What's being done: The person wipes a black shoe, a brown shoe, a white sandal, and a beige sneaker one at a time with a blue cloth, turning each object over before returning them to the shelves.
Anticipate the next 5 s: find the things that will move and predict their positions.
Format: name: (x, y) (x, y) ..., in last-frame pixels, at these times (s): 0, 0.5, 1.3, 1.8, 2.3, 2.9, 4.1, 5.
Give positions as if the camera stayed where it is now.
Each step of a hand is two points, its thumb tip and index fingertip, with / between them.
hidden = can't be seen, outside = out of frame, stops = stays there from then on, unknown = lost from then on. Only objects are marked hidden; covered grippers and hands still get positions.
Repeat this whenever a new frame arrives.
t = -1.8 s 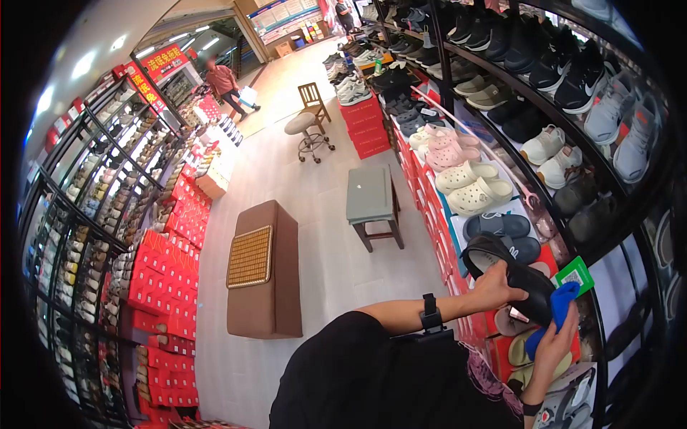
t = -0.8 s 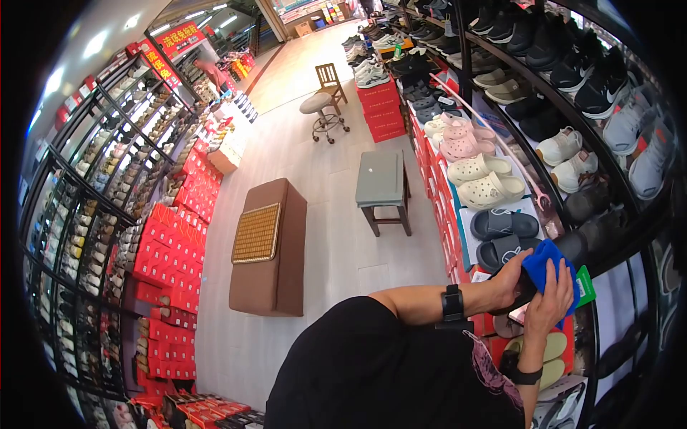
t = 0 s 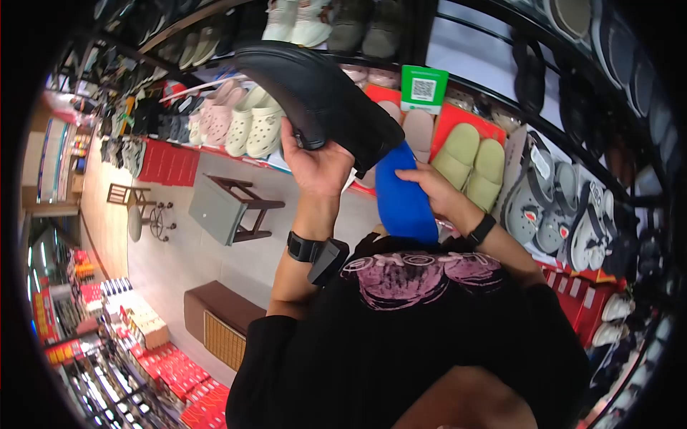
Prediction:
blue cloth: (404, 197) (416, 216) (423, 234) (528, 214) (506, 146) (473, 92) (569, 183) (530, 224)
plain black leather slip-on shoe: (320, 102) (296, 140) (389, 194) (474, 156) (485, 75) (467, 54) stops
plain black leather slip-on shoe: (528, 73) (528, 73) (528, 73) (528, 73) (528, 73) (528, 73) (542, 102) (491, 213)
left hand: (285, 119)/(311, 99) (269, 154)/(296, 135) (357, 186)/(366, 170) (476, 146)/(463, 128) (497, 74)/(490, 53) (486, 44)/(483, 30) (559, 93)/(548, 74) (478, 256)/(485, 219)
right hand: (398, 172)/(389, 171) (417, 203)/(403, 200) (416, 196)/(404, 170) (543, 212)/(531, 186) (517, 130)/(506, 124) (485, 75)/(475, 75) (573, 161)/(567, 146) (512, 177)/(492, 172)

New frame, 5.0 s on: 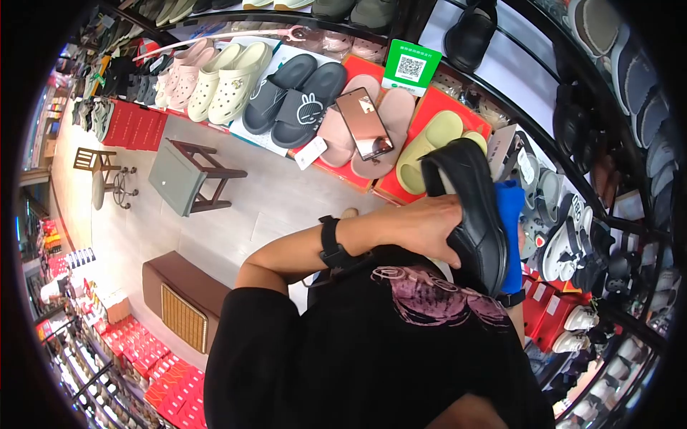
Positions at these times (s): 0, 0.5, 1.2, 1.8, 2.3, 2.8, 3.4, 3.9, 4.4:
blue cloth: (510, 231) (448, 220) (357, 231) (341, 169) (278, 217) (327, 227) (353, 215) (354, 169) (461, 255)
plain black leather slip-on shoe: (470, 214) (367, 231) (308, 218) (274, 194) (256, 154) (244, 152) (234, 155) (328, 220) (393, 172)
left hand: (451, 260)/(463, 221) (369, 264)/(372, 232) (324, 252)/(314, 226) (285, 188)/(279, 170) (226, 170)/(258, 158) (212, 159)/(242, 132) (210, 168)/(238, 142) (286, 212)/(306, 183) (369, 170)/(363, 141)
right hand: (497, 177)/(476, 168) (448, 199)/(441, 184) (380, 250)/(364, 222) (323, 194)/(306, 175) (301, 229)/(278, 219) (319, 209)/(311, 196) (351, 193)/(336, 176) (346, 206)/(342, 170) (475, 262)/(467, 224)

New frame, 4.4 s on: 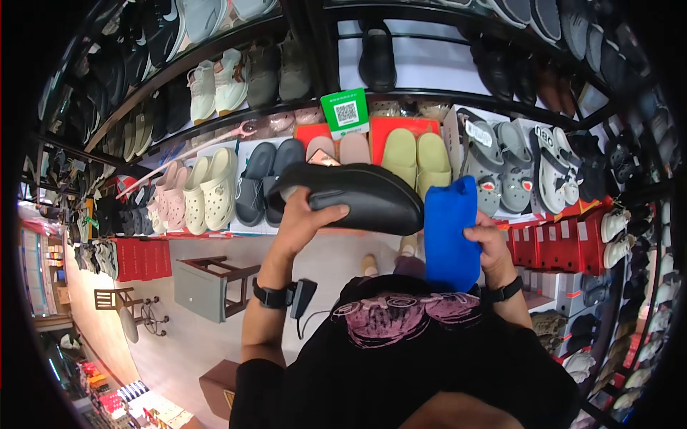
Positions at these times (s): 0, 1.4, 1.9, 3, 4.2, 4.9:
blue cloth: (452, 234) (432, 90) (456, 172) (466, 299) (479, 280) (532, 139)
plain black leather slip-on shoe: (352, 198) (427, 54) (430, 60) stops
left hand: (343, 208)/(331, 190) (424, 51)/(415, 41) (419, 180)/(416, 170) (345, 281)/(339, 279) (368, 293)/(363, 300) (459, 206)/(449, 209)
right hand: (464, 232)/(443, 208) (440, 74)/(432, 74) (453, 158)/(440, 154) (464, 307)/(468, 300) (477, 279)/(473, 274) (547, 120)/(530, 118)

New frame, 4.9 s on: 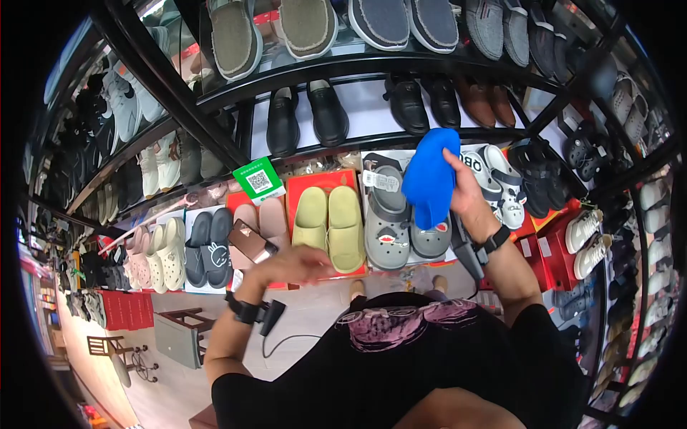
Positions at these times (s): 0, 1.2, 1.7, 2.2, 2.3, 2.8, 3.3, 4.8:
blue cloth: (430, 177) (431, 139) (467, 147) (418, 187) (425, 199) (430, 165) (397, 168) (415, 241)
black leather shoe with emblem: (407, 104) (411, 112) (419, 182) (394, 213) (383, 213) (395, 173) (413, 155) (343, 157)
left hand: (332, 272)/(328, 273) (414, 90)/(406, 80) (418, 169)/(415, 162) (379, 188)/(374, 186) (367, 190)/(361, 190) (378, 193)/(376, 189) (386, 192)/(391, 186) (323, 189)/(338, 168)
right hand: (445, 151)/(427, 152) (440, 118)/(428, 121) (464, 137)/(457, 132) (421, 194)/(404, 170) (432, 204)/(413, 183) (436, 172)/(434, 145) (421, 169)/(400, 151) (396, 210)/(383, 218)

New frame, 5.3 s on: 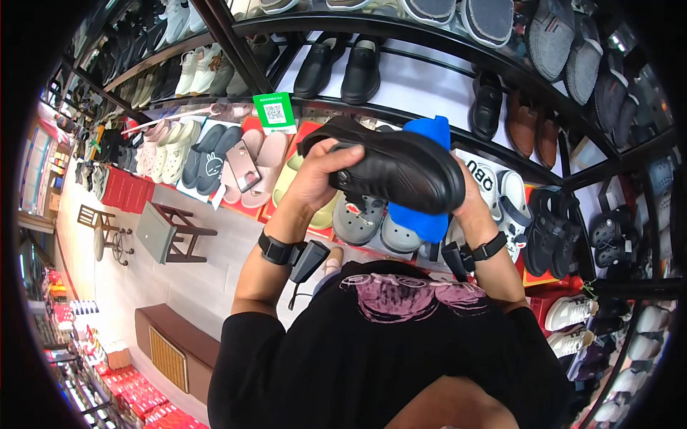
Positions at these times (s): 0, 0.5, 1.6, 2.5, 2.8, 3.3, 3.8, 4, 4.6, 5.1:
blue cloth: (424, 177) (468, 207) (428, 128) (484, 146) (490, 146) (519, 151) (450, 182) (452, 181) (355, 172) (400, 103)
black leather shoe with emblem: (389, 166) (416, 133) (419, 91) (416, 79) stops
black leather shoe with emblem: (485, 104) (485, 104) (485, 104) (485, 111) (486, 108) (471, 147) (398, 184) (372, 157) (385, 124) (350, 111)
left hand: (354, 145)/(364, 145) (422, 113)/(413, 110) (442, 66)/(443, 52) (497, 96)/(494, 91) (496, 91)/(492, 86) (465, 137)/(468, 130) (389, 154)/(390, 145) (360, 145)/(357, 140) (316, 139)/(353, 140) (309, 126)/(332, 109)
right hand: (433, 154)/(418, 145) (482, 181)/(468, 172) (444, 109)/(433, 109) (502, 130)/(492, 130) (509, 133)/(499, 130) (530, 135)/(525, 129) (447, 186)/(438, 154) (449, 183)/(449, 150) (378, 185)/(357, 160) (400, 120)/(412, 84)

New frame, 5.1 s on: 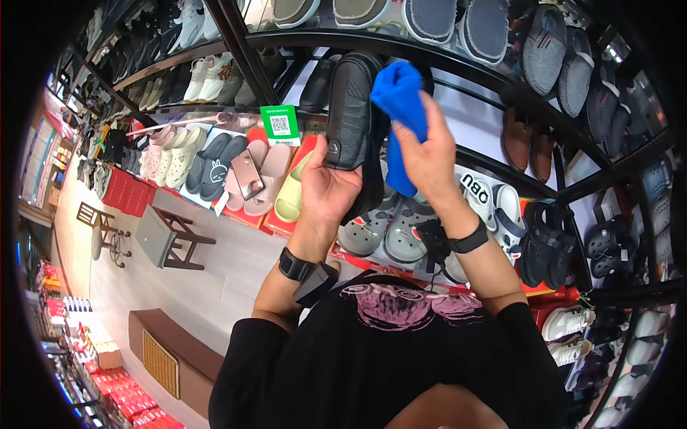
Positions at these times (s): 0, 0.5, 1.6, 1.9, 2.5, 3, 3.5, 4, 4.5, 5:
blue cloth: (400, 116) (363, 233) (464, 211) (471, 204) (457, 155) (466, 157) (463, 218) (526, 221) (517, 204) (520, 180)
black leather shoe with emblem: (354, 123) (311, 103) (395, 165) (436, 120) (459, 125) (457, 115) stops
left hand: (316, 135)/(338, 121) (284, 118)/(292, 103) (395, 143)/(396, 147) (452, 112)/(439, 110) (472, 107)/(475, 101) (412, 121)/(412, 109) (309, 175)/(308, 171) (328, 125)/(332, 116) (504, 100)/(506, 93) (536, 140)/(535, 129)
right hand: (400, 132)/(412, 99) (358, 222)/(349, 203) (474, 189)/(455, 175) (489, 182)/(471, 174) (470, 136)/(463, 135) (476, 136)/(467, 137) (485, 193)/(475, 190) (549, 205)/(536, 199) (538, 189)/(526, 184) (537, 169)/(527, 166)

